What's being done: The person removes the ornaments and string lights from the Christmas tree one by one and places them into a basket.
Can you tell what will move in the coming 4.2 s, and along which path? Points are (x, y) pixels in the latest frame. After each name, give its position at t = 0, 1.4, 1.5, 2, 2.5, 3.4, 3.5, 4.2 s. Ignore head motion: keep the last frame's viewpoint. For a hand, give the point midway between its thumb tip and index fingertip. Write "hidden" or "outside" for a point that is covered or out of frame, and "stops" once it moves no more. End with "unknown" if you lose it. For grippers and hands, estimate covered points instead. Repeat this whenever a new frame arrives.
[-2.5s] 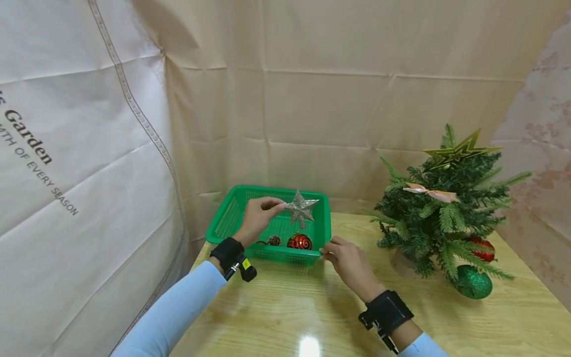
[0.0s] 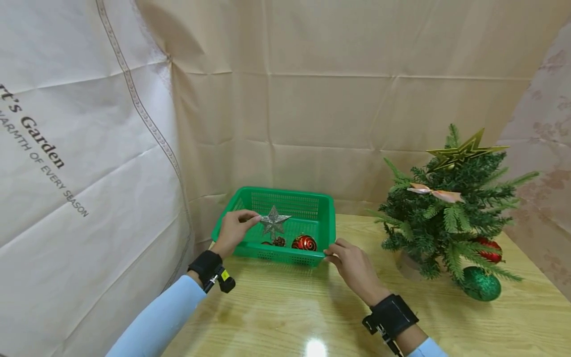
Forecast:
silver glitter star ornament: (273, 221) (260, 232) (260, 232) (255, 233) (254, 236) (254, 238) (254, 238) (269, 241)
left hand: (261, 217) (252, 226) (252, 227) (249, 228) (248, 231) (248, 233) (249, 233) (268, 223)

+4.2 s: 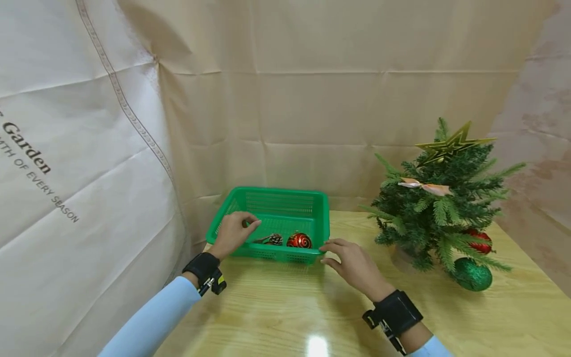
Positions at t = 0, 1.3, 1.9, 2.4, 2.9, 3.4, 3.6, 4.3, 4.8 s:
pink ribbon bow: (423, 186) (427, 189) (429, 192) (431, 181) (408, 176) (380, 176) (372, 178) (355, 182) (350, 187)
left hand: (262, 223) (425, 187) (424, 194) (422, 186) (400, 183) (375, 185) (367, 186) (349, 192) (345, 196)
right hand: (323, 255) (437, 212) (435, 215) (435, 216) (432, 215) (428, 213) (420, 217) (320, 256) (319, 254)

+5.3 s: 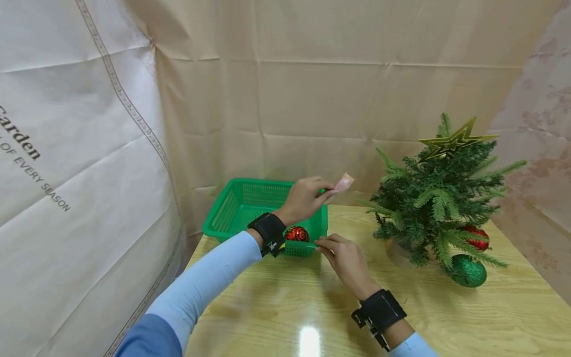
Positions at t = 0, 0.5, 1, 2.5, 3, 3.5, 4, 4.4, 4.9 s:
pink ribbon bow: (341, 185) (330, 189) (320, 192) (302, 202) (298, 205) (293, 209) (285, 213) (282, 219) (279, 223)
left hand: (337, 192) (327, 196) (317, 199) (299, 209) (295, 211) (289, 215) (282, 219) (278, 224) (273, 226)

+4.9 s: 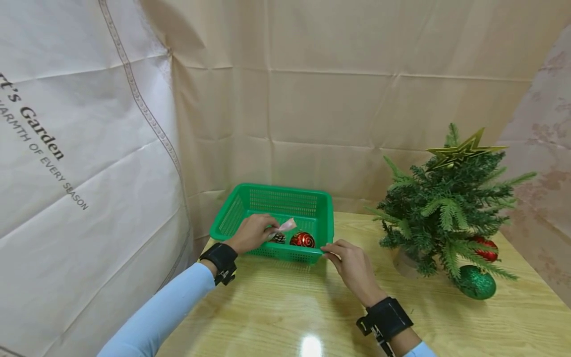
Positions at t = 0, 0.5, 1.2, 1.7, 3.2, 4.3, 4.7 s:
red ribbed ball ornament: (485, 251) (485, 251) (485, 251) (485, 251) (485, 251) (495, 242) (493, 240)
left hand: (280, 230) (280, 238) (280, 240) (298, 232) (368, 213) stops
right hand: (324, 253) (324, 254) (324, 254) (326, 254) (503, 228) (519, 217) (514, 220)

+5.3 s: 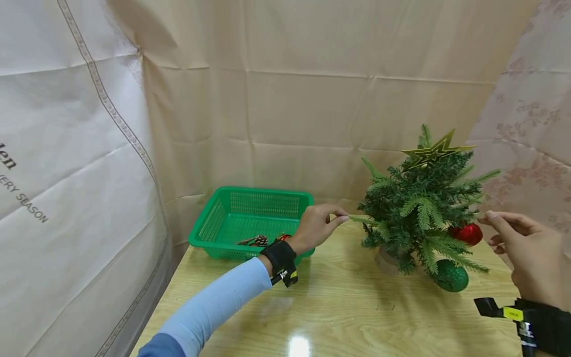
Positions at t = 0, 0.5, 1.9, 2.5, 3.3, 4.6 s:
red ribbed ball ornament: (468, 234) (473, 233) (466, 234) (473, 237) (474, 243) (378, 261)
left hand: (348, 218) (348, 218) (347, 219) (347, 220) (348, 217) (354, 229)
right hand: (488, 213) (491, 210) (480, 207) (493, 208) (502, 210) (389, 234)

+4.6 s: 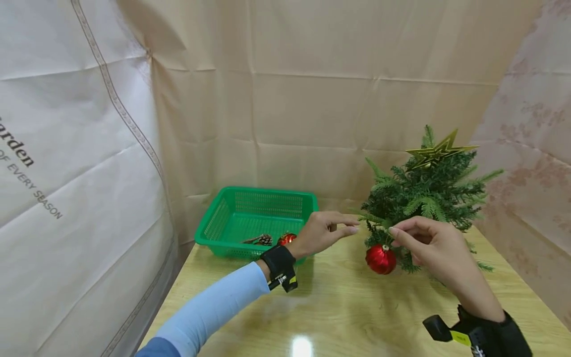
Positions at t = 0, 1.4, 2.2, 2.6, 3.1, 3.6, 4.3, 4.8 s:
red ribbed ball ornament: (381, 259) (355, 259) (313, 230) (314, 228) (313, 227) (310, 228) (303, 229) (297, 229)
left hand: (358, 228) (358, 247) (313, 218) (312, 216) (312, 216) (309, 217) (301, 217) (295, 217)
right hand: (392, 232) (362, 237) (324, 255) (310, 253) stops

